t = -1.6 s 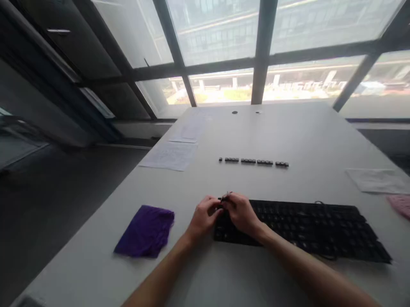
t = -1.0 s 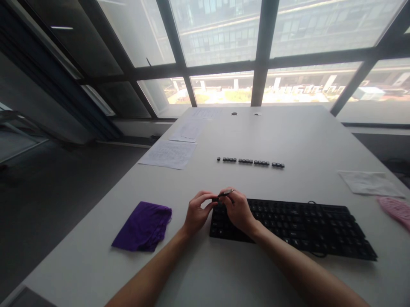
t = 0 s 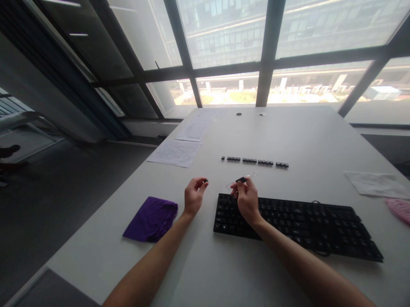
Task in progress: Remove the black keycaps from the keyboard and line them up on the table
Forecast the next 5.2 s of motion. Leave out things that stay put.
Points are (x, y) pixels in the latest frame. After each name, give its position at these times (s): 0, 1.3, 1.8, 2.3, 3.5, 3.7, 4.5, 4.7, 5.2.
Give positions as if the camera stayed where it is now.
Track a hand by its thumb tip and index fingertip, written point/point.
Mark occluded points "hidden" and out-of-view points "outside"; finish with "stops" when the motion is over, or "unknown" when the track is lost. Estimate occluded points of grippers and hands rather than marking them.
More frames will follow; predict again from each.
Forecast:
wire keycap puller with black handle: (241, 180) (237, 182) (237, 181) (236, 185) (233, 191) (234, 190) stops
black keycap: (206, 182) (221, 161) stops
black keycap: hidden hidden hidden hidden hidden (225, 200) (223, 195) (220, 183) (226, 168)
left hand: (208, 183)/(206, 180) (224, 163)/(222, 159) (224, 163)/(222, 160) (219, 177)/(221, 175) (227, 202)/(229, 199) (228, 202)/(229, 196) (224, 196)/(223, 193) (222, 184)/(221, 179) (225, 170)/(224, 167)
right hand: (239, 179)/(238, 183) (234, 183)/(233, 188) (235, 183)/(234, 187) (235, 189)/(233, 192) (232, 195)/(232, 201) (232, 194)/(231, 199) (236, 190)/(233, 193) stops

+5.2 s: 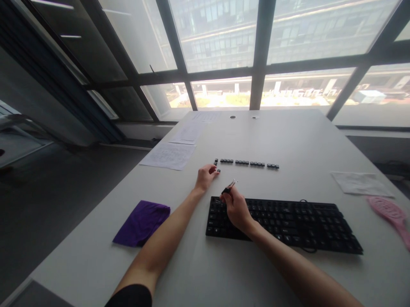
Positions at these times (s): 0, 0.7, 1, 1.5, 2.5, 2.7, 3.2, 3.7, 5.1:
wire keycap puller with black handle: (227, 190) (226, 190) (225, 191) (225, 191) (228, 189) (230, 188) (228, 193) (223, 200) (229, 192)
left hand: (218, 172)/(217, 169) (219, 171)/(216, 172) (219, 169)/(216, 171) (218, 168)/(216, 170) (218, 167)/(216, 170) (217, 171)/(215, 174) (214, 203)/(218, 201) (224, 210)/(225, 207) (225, 205)/(224, 197)
right hand: (226, 194)/(223, 196) (224, 195)/(222, 197) (224, 195)/(222, 197) (224, 196)/(222, 198) (226, 193)/(224, 195) (227, 192)/(225, 193) (229, 196)/(227, 201) (225, 202)/(222, 210) (228, 195)/(226, 199)

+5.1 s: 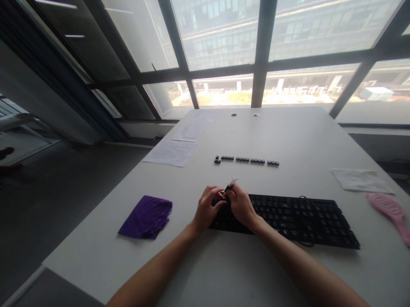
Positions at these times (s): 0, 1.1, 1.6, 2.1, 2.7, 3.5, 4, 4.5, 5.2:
black keycap: (222, 195) (229, 196) (215, 178) (222, 168) (222, 164) stops
left hand: (225, 200)/(224, 192) (226, 200)/(228, 197) (217, 179)/(216, 177) (222, 171)/(219, 169) (223, 167)/(220, 168) (222, 164)/(218, 166) (218, 164)/(211, 161) stops

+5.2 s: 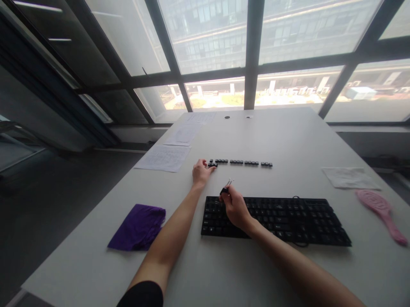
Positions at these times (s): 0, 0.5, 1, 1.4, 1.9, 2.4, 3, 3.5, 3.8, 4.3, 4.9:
wire keycap puller with black handle: (225, 190) (231, 187) (219, 201) (226, 196) (225, 195) (233, 187) (232, 187) (232, 187) (231, 187) stops
black keycap: hidden hidden hidden hidden hidden (223, 198) (220, 172) (221, 166) stops
left hand: (214, 167)/(207, 162) (213, 190)/(215, 188) (220, 208)/(222, 207) (224, 208)/(225, 205) (224, 205)/(222, 201) (222, 201)/(221, 199) (222, 173)/(223, 173) (220, 168)/(221, 166) (220, 168)/(220, 165) stops
right hand: (224, 195)/(222, 197) (230, 190)/(228, 193) (223, 206)/(220, 211) (226, 198)/(226, 204) (226, 197)/(223, 202) (232, 190)/(230, 193) (231, 190)/(229, 194) (230, 192)/(229, 195) stops

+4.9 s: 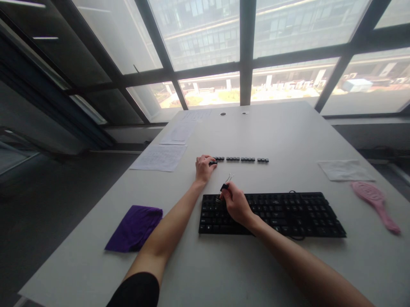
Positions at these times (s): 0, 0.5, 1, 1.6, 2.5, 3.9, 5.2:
wire keycap puller with black handle: (225, 187) (230, 183) (226, 191) (227, 194) (228, 190) (232, 186) (234, 187)
black keycap: hidden hidden hidden hidden (222, 199) (221, 163) (219, 164)
left hand: (215, 165)/(215, 161) (211, 168)/(212, 164) (216, 198)/(221, 197) (226, 205)/(226, 204) (226, 204)/(222, 198) (220, 166)/(221, 162) (220, 194)/(227, 192)
right hand: (223, 190)/(222, 193) (229, 187)/(226, 188) (228, 194)/(226, 199) (227, 196)/(227, 201) (228, 194)/(226, 198) (230, 190)/(230, 193) (235, 190)/(233, 194)

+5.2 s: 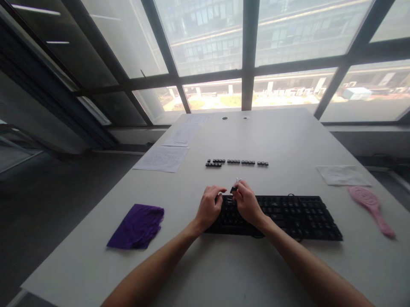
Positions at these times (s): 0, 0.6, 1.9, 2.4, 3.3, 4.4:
wire keycap puller with black handle: (234, 188) (231, 194) (225, 199) (232, 193) (236, 187) (235, 188)
black keycap: hidden hidden hidden (227, 199) (218, 179) (224, 164)
left hand: (221, 195)/(227, 193) (228, 207)/(231, 206) (229, 202)/(228, 201) (229, 203)/(227, 196) (220, 181)/(220, 177) (224, 167)/(224, 165)
right hand: (235, 190)/(234, 195) (232, 198)/(231, 203) (231, 202)/(226, 208) (232, 197)/(230, 200) (236, 191)/(233, 193) (234, 192)/(232, 195)

